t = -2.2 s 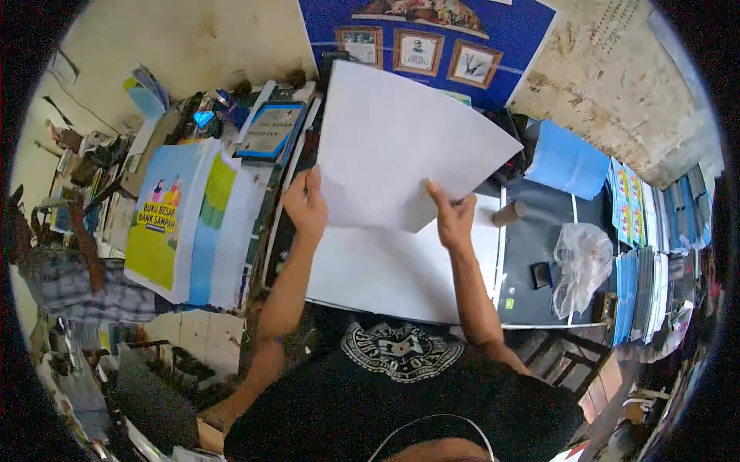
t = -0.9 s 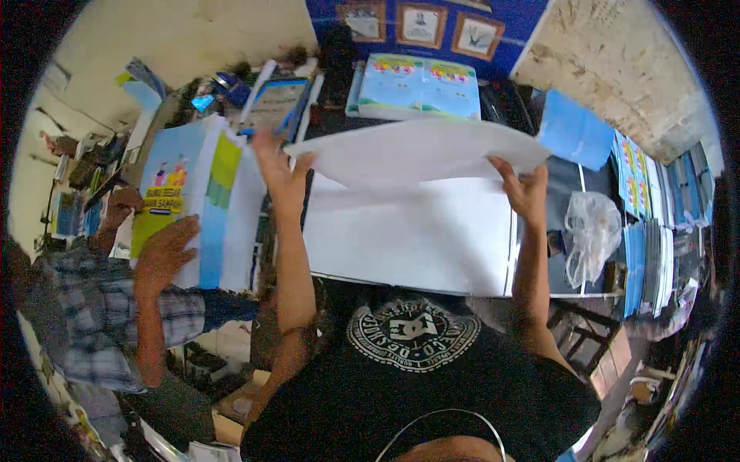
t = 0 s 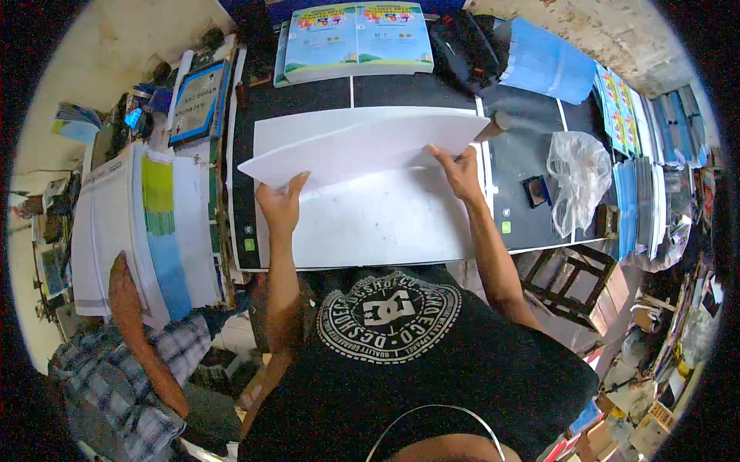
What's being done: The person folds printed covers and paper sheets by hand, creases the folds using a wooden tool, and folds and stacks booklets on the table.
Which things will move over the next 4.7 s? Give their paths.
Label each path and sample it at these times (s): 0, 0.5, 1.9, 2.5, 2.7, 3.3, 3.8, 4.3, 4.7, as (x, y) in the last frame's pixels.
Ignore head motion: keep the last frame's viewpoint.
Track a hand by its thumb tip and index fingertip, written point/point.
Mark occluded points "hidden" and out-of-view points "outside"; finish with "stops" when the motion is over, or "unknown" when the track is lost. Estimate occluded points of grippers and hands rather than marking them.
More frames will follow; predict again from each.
white sheets with colourful printed cover: (364, 148) (370, 148) (378, 188) (373, 186) stops
left hand: (306, 173)/(296, 165) (319, 186)/(305, 176) (335, 224)/(330, 212) (330, 222)/(324, 213) (310, 239)/(296, 224) (319, 237)/(309, 211) (309, 227)/(313, 204) (305, 228)/(312, 207) (305, 230)/(308, 210)
right hand: (429, 148)/(429, 149) (441, 148)/(440, 146) (455, 181)/(443, 169) (454, 181)/(441, 163) (452, 184)/(444, 160) (452, 184)/(449, 157) (452, 183)/(448, 159) (452, 180)/(439, 165) (451, 181)/(439, 165)

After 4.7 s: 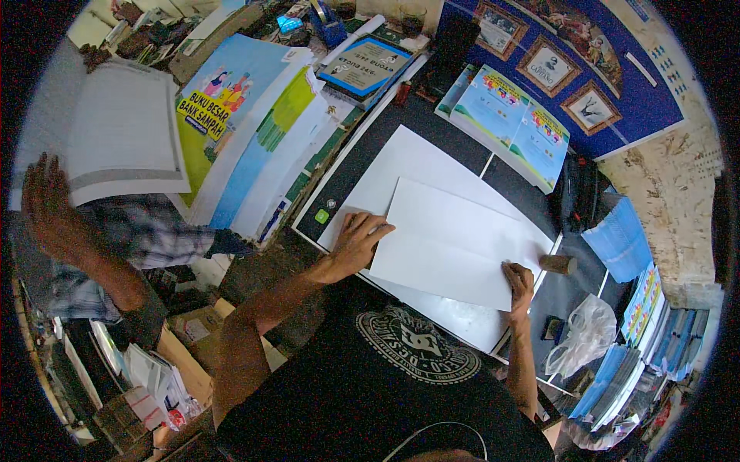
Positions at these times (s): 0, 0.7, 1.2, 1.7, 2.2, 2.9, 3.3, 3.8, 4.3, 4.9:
white sheets with colourful printed cover: (451, 245) (451, 244) (456, 245) (446, 237) (431, 253) (433, 260) (428, 266) stops
left hand: (373, 239)/(391, 227) (380, 237)/(395, 226) (388, 233)/(405, 226) (383, 226)/(395, 218) (367, 240)/(379, 234) (362, 247)/(372, 235) (354, 251)/(363, 237) stops
right hand: (504, 281)/(506, 265) (506, 281)/(506, 266) (518, 272)/(514, 265) (509, 265)/(507, 251) (492, 281)/(494, 267) (496, 291)/(495, 276) (491, 297)/(492, 277) (488, 299)/(488, 278) (490, 298)/(490, 275) (493, 299)/(498, 268)

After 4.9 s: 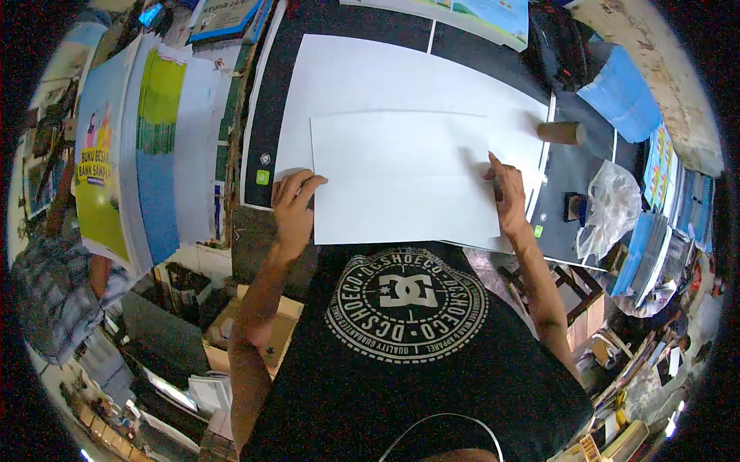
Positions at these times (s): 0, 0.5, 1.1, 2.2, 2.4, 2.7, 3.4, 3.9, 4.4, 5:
white sheets with colourful printed cover: (402, 178) (405, 169) (411, 150) (401, 137) (398, 136) (420, 141) (401, 134) (402, 139) (404, 139) (418, 142)
left hand: (312, 196)/(321, 180) (321, 193)/(319, 178) (342, 171)/(317, 171) (345, 161)/(319, 164) (291, 146)/(285, 150) (302, 137)/(285, 118) (396, 111)/(375, 86) (388, 113)/(370, 91) (409, 124)/(405, 105) (394, 126)/(389, 104)
right hand: (495, 190)/(490, 155) (484, 182)/(487, 147) (470, 166)/(514, 120) (353, 133)/(372, 91) (355, 134)/(370, 92) (358, 131)/(367, 90) (384, 133)/(382, 90) (415, 120)/(430, 83) (421, 117)/(429, 84) (376, 157)/(397, 85)

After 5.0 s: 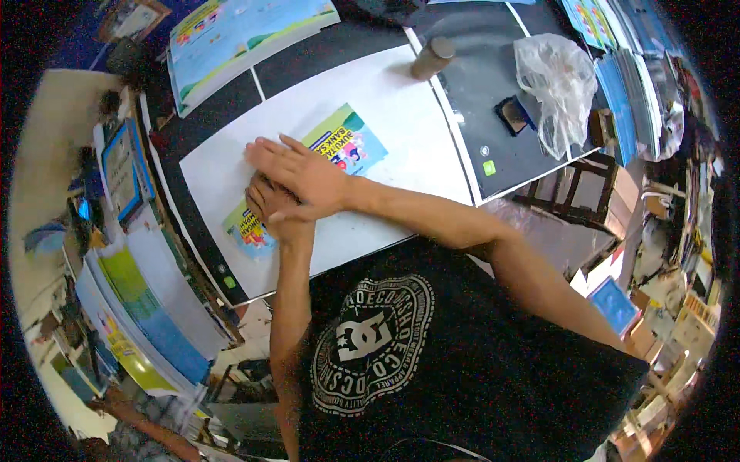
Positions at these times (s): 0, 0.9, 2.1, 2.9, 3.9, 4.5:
white sheets with colourful printed cover: (309, 179) (293, 176) (296, 186) (297, 187) (303, 179) (298, 186)
left hand: (289, 176)/(272, 162) (284, 177)/(268, 165) (258, 194)/(234, 186) (260, 178)/(229, 173) (198, 234)/(171, 233) (245, 187)/(221, 183)

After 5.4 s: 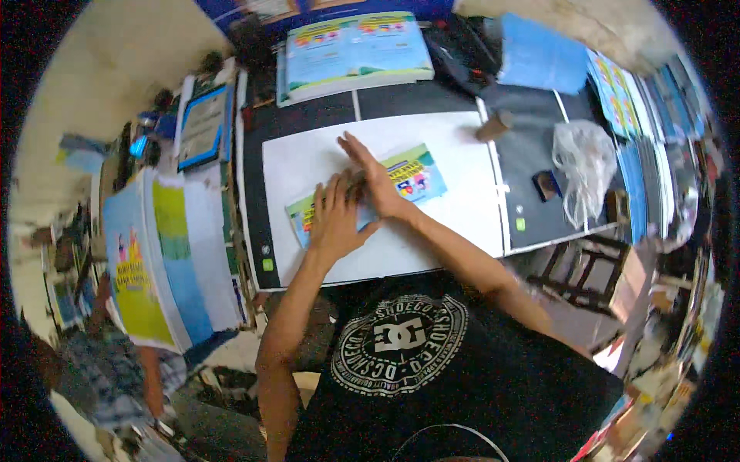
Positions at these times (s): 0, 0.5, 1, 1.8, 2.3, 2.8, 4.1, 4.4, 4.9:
left hand: (376, 219)/(356, 180) (380, 220)/(359, 176) (379, 220)/(358, 176) (344, 182)/(319, 161) (325, 185)/(301, 171) (340, 180)/(314, 164) (306, 193)/(283, 179) (350, 197)/(333, 173) (372, 217)/(345, 175)
right hand: (369, 169)/(348, 135) (381, 196)/(366, 137) (387, 173)/(394, 122) (341, 201)/(329, 175) (349, 191)/(333, 167) (353, 191)/(343, 161) (365, 176)/(348, 138) (385, 152)/(355, 119) (379, 161)/(369, 126)

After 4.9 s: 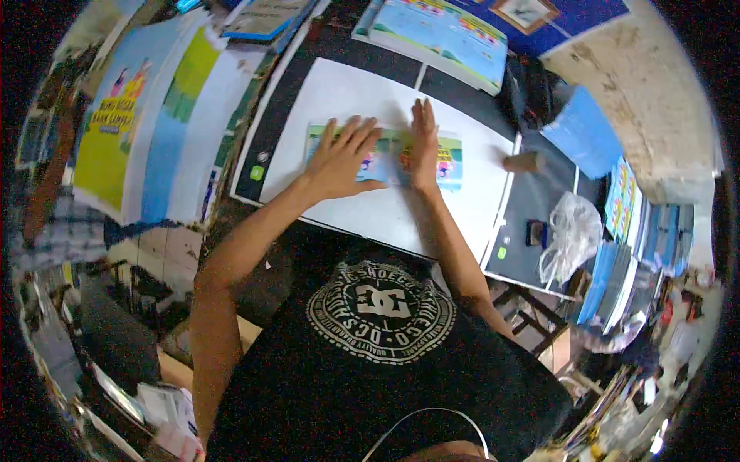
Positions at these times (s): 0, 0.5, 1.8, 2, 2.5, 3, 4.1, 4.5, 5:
white sheets with colourful printed cover: (388, 156) (387, 149) (387, 144) (388, 143) (388, 144) (390, 143) (394, 138) stops
brown wooden creasing tool: (523, 163) (521, 161) (480, 172) (477, 166) (419, 164) (385, 173) (340, 171) (312, 168) (390, 169)
left hand: (380, 179)/(378, 128) (379, 176)/(374, 123) (382, 173)/(376, 122) (380, 171)/(374, 121) (380, 161)/(374, 112) (372, 149)/(364, 111) (362, 135)/(350, 110) (364, 142)/(354, 116) (363, 145)/(355, 119)
right hand: (426, 131)/(427, 99) (544, 137)/(545, 137) (493, 164)/(479, 164) (487, 146)/(473, 158) (431, 154)/(412, 164) (387, 178)/(385, 178) (332, 170)/(335, 176) (302, 172)/(307, 174) (406, 168)/(393, 170)

